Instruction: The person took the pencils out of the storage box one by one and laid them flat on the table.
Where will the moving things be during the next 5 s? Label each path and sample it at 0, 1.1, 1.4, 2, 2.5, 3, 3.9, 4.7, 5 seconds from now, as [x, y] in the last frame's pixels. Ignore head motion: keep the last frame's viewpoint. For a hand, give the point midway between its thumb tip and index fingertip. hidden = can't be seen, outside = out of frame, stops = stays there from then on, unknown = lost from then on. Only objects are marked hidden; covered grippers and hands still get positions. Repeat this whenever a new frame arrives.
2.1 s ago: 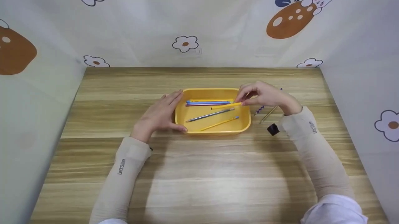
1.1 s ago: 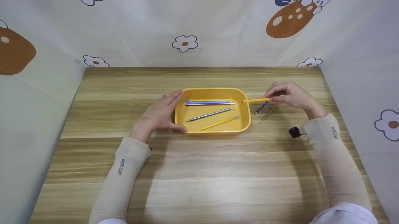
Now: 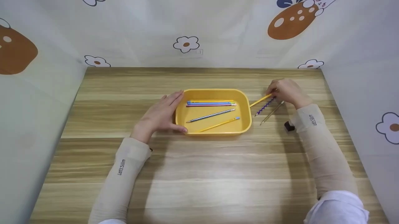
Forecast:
right hand: [267, 96] [262, 96] [257, 94] [251, 95] [242, 97] [235, 97] [212, 100] [200, 98] [201, 107]

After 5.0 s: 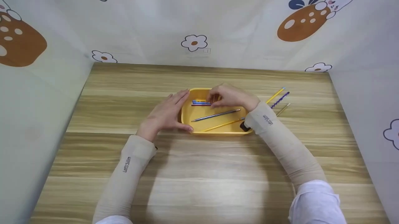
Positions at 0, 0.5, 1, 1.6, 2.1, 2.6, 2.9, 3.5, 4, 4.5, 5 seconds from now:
blue-gray striped pencil: [216, 116] [216, 116] [217, 115] [215, 110] [218, 105] [224, 100] [232, 96] [249, 88] [261, 85] [267, 85] [269, 90]
right hand: [207, 107] [215, 117] [217, 115] [214, 110] [218, 106] [225, 101] [233, 98] [250, 91] [264, 88] [270, 88] [270, 91]

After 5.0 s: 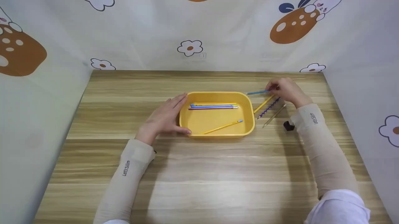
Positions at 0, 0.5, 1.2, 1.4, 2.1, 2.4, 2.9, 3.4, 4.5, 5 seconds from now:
right hand: [266, 93] [263, 94] [263, 93] [263, 92] [263, 87] [259, 84] [246, 82] [230, 87] [201, 110] [203, 115]

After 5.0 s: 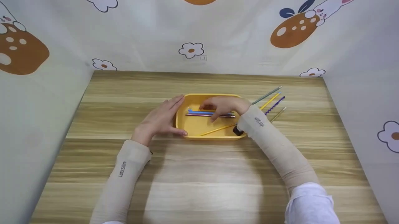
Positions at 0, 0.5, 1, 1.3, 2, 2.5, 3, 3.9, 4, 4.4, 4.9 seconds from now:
yellow pencil with blue cap: [211, 111] [213, 118] [214, 114] [214, 116] [214, 114] [214, 107] [216, 108] [239, 100] [242, 99] [253, 96] [263, 92]
red striped pencil: [211, 116] [211, 121] [211, 119] [210, 121] [209, 123] [211, 129] stops
right hand: [203, 117] [206, 121] [208, 121] [206, 121] [204, 117] [206, 109] [211, 110] [235, 102] [240, 101] [251, 97] [261, 93]

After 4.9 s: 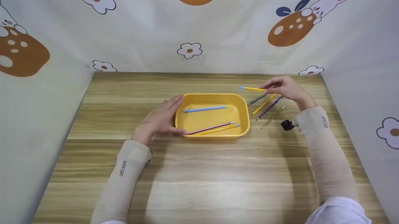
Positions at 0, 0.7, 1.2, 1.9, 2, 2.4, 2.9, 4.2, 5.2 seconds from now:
right hand: [259, 91] [263, 88] [258, 90] [256, 92] [256, 92] [256, 88] [251, 86] [214, 93] [208, 119]

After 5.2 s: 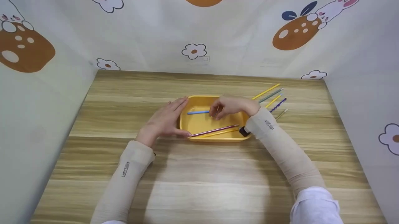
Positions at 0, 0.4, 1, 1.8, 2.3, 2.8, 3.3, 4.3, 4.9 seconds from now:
red striped pencil: [214, 131] [214, 131] [215, 128] [216, 125] [218, 113] [235, 112] [255, 112] [281, 123] [283, 126]
thin yellow pencil with blue eraser: [223, 132] [223, 132] [221, 129] [218, 126] [213, 132] stops
right hand: [211, 120] [215, 129] [218, 139] [217, 127] [220, 116] [234, 114] [256, 114] [285, 124] [288, 126]

